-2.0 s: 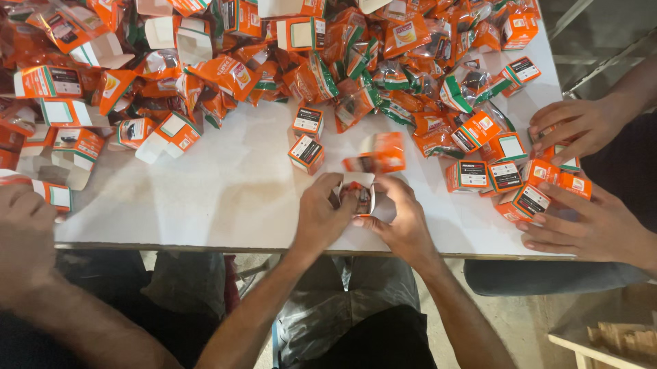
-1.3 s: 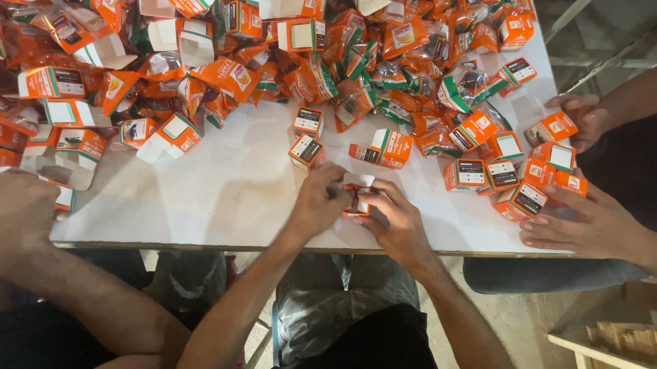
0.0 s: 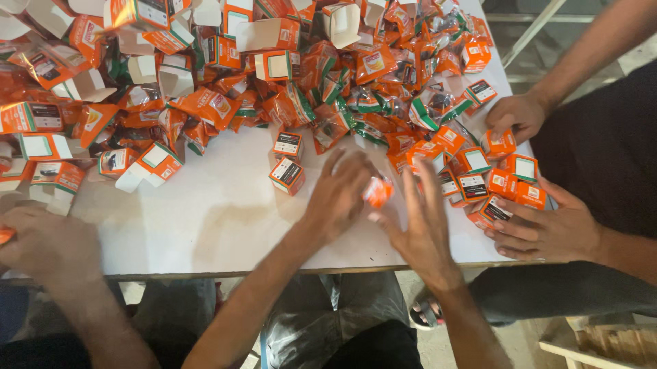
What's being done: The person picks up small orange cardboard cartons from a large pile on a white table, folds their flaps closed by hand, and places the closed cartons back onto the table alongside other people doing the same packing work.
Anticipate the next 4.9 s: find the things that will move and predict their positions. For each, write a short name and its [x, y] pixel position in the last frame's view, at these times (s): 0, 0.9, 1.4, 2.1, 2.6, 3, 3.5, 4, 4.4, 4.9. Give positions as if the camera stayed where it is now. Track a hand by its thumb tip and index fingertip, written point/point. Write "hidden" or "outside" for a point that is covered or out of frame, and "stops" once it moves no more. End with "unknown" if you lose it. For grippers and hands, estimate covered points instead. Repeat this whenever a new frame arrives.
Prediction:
small orange carton: [423, 157] [421, 158] [421, 158] [421, 158] [421, 158] [421, 158] [421, 158] [438, 160] [455, 144] [494, 185]
small orange carton: [378, 192] [360, 204] [359, 213] [338, 209] [336, 206] [336, 209] [330, 211] [429, 200] [458, 185] [476, 224]
small orange carton: hidden hidden [222, 99] [222, 99] [222, 99] [222, 99] [222, 99] [222, 99] [222, 99] [220, 67]
bunch of closed orange cartons: [491, 182] [491, 182] [491, 182] [491, 182] [491, 182] [491, 182] [491, 182] [507, 173] [514, 140] [582, 169]
orange and green plastic packet: hidden [335, 203] [356, 210] hidden hidden hidden hidden hidden hidden hidden
left hand: [370, 210]/[380, 177] [338, 223]/[329, 203] [350, 227]/[348, 205] [328, 194]/[328, 188] [332, 199]/[331, 186] [336, 224]/[339, 200] [319, 232]/[324, 221] [426, 210]/[412, 140] [486, 205]/[427, 137] [245, 89]/[240, 55]
right hand: [377, 210]/[411, 165] [340, 215]/[358, 182] [348, 231]/[363, 198] [335, 230]/[344, 192] [337, 229]/[340, 205] [339, 225]/[366, 198] [328, 231]/[349, 191] [440, 224]/[522, 161] [479, 194]/[524, 118] [397, 216]/[426, 176]

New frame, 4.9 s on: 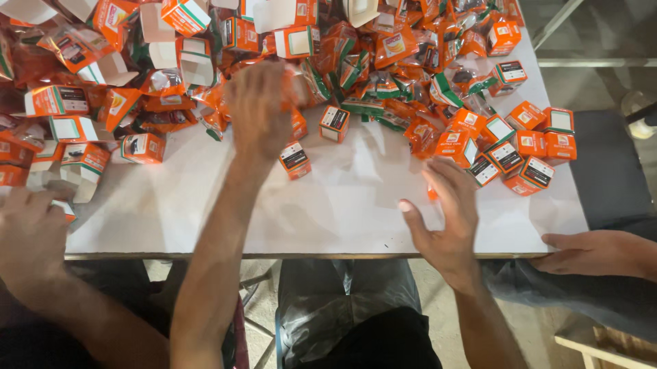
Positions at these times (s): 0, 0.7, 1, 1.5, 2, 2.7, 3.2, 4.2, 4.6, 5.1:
small orange carton: [282, 87] [421, 223] [464, 239] [367, 227] [378, 228] [365, 221] [361, 215] [365, 207] [363, 208] [474, 134]
small orange carton: [295, 161] [385, 180] [412, 210] [413, 187] stops
small orange carton: [335, 123] [409, 169] [434, 185] [444, 180] stops
small orange carton: [296, 125] [349, 172] [370, 168] [411, 159] stops
orange and green plastic packet: hidden hidden hidden [375, 114] [365, 220] [363, 220] hidden hidden hidden hidden
left hand: [287, 96]/[286, 69] [380, 212]/[390, 178] [425, 165]/[424, 146] [374, 125]/[383, 93] [359, 236]/[357, 230] [374, 220]/[363, 206] [365, 211]/[359, 208] [362, 222]/[362, 210] [357, 235]/[356, 224] [324, 48]/[281, 39]
right hand: [408, 205]/[432, 173] [422, 239]/[449, 210] [438, 253]/[484, 228] [359, 244]/[373, 203] [371, 238]/[364, 207] [366, 240]/[371, 204] [367, 236]/[373, 201] [367, 225]/[383, 203] [367, 230]/[374, 188] [405, 166]/[449, 133]

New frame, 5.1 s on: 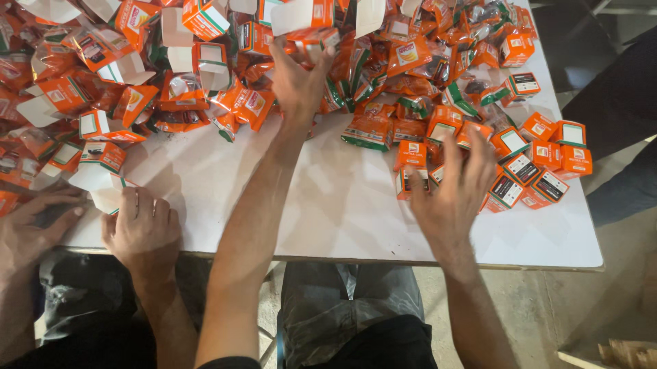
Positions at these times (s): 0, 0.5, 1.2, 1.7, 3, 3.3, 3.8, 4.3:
small orange carton: [313, 46] [332, 104] [378, 194] [369, 197] [356, 202] [355, 201] [354, 203] [359, 206]
orange and green plastic packet: hidden hidden [366, 103] [325, 152] [355, 200] hidden hidden hidden
left hand: [328, 51]/[286, 41] [344, 106]/[327, 95] [359, 132]/[383, 103] [325, 167]/[321, 148] [353, 194]/[345, 180] [351, 192]/[349, 192] [348, 196]/[352, 184] [356, 219]/[359, 204]
right hand: [406, 166]/[449, 133] [364, 193]/[403, 154] [368, 210]/[386, 181] [355, 213]/[373, 184] [353, 223]/[372, 187] [352, 224]/[359, 193] [351, 225]/[357, 197] [356, 222]/[379, 201]

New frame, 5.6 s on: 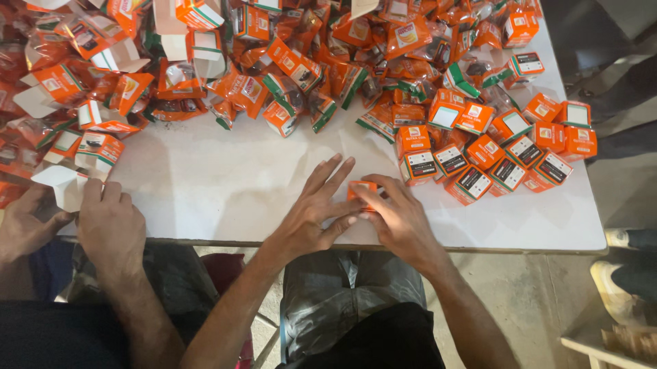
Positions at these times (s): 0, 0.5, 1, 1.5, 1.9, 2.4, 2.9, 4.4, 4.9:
small orange carton: [363, 195] [451, 108] [458, 121] stops
small orange carton: [295, 64] [298, 67] [360, 174] [359, 186] [375, 195] [360, 189] [353, 189] [358, 190] [449, 113]
orange and green plastic packet: [321, 109] [321, 109] [321, 109] [328, 145] [360, 185] [363, 190] [354, 187] hidden hidden
left hand: [349, 220]/[362, 200] [288, 65]/[280, 32] [349, 136]/[355, 143] [331, 161]/[331, 146] [351, 207]/[364, 193] [359, 193]/[357, 186] [348, 178]/[351, 176] [346, 209]/[352, 203] [280, 98]/[251, 77]
right hand: [371, 214]/[360, 185] [410, 148]/[446, 110] [349, 183]/[367, 148] [358, 204]/[371, 173] [365, 211]/[365, 176] [355, 217]/[365, 180] [356, 210]/[368, 177] [361, 208]/[370, 172] [440, 134]/[444, 137]

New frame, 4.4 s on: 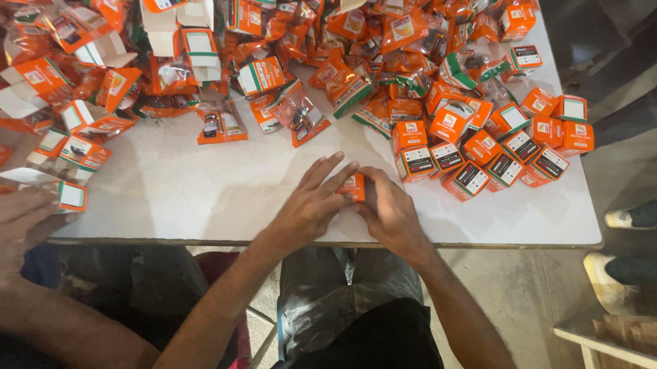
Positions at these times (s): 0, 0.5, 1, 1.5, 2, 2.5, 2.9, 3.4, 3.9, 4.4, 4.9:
small orange carton: [351, 188] [442, 109] [420, 107] stops
small orange carton: [262, 76] [261, 75] [361, 183] [358, 179] [360, 187] [351, 182] [347, 183] [347, 179] [353, 181] [353, 183] [355, 186]
orange and green plastic packet: [300, 113] [300, 113] [300, 113] [313, 130] [351, 194] [355, 181] [349, 185] hidden hidden hidden hidden
left hand: [340, 207]/[345, 201] [271, 94]/[241, 73] [319, 172]/[339, 164] [311, 142]/[324, 119] [336, 201]/[349, 180] [350, 175]/[345, 164] [341, 172]/[345, 169] [346, 177]/[339, 177] [343, 182]/[355, 160] [350, 197]/[355, 186] [342, 206]/[347, 196]
right hand: [355, 205]/[363, 170] [433, 130]/[438, 133] [365, 181]/[364, 145] [353, 199]/[368, 166] [357, 204]/[359, 171] [350, 205]/[359, 170] [351, 203]/[366, 166] [356, 201]/[350, 173] [357, 202]/[361, 182] [357, 199]/[376, 178] [358, 202]/[360, 159]

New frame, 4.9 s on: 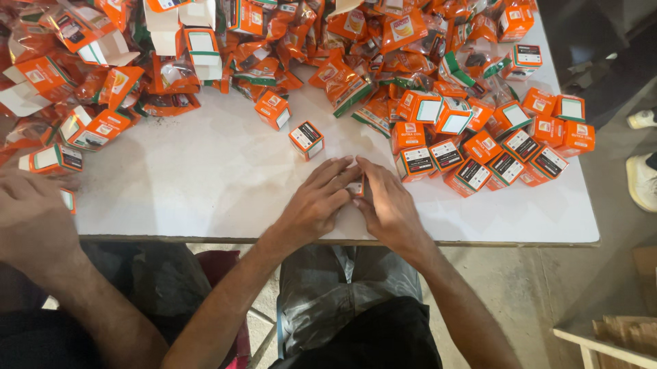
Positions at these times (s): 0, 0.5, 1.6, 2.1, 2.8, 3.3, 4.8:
small orange carton: [355, 186] [447, 114] [435, 137] stops
small orange carton: [247, 17] [249, 17] [374, 176] [355, 180] [367, 191] [362, 182] [351, 185]
orange and green plastic packet: [342, 83] [342, 83] [342, 83] [339, 72] [352, 188] stops
left hand: [341, 205]/[347, 196] [274, 30]/[244, 2] [321, 116]/[344, 82] [341, 75]/[339, 49] [358, 213]/[341, 203] [353, 206]/[363, 174] [351, 172]/[355, 173]
right hand: [357, 202]/[360, 159] [416, 124]/[485, 78] [390, 158]/[363, 157] [345, 196]/[364, 159] [350, 212]/[364, 174] [355, 203]/[366, 172] [350, 203]/[358, 181]

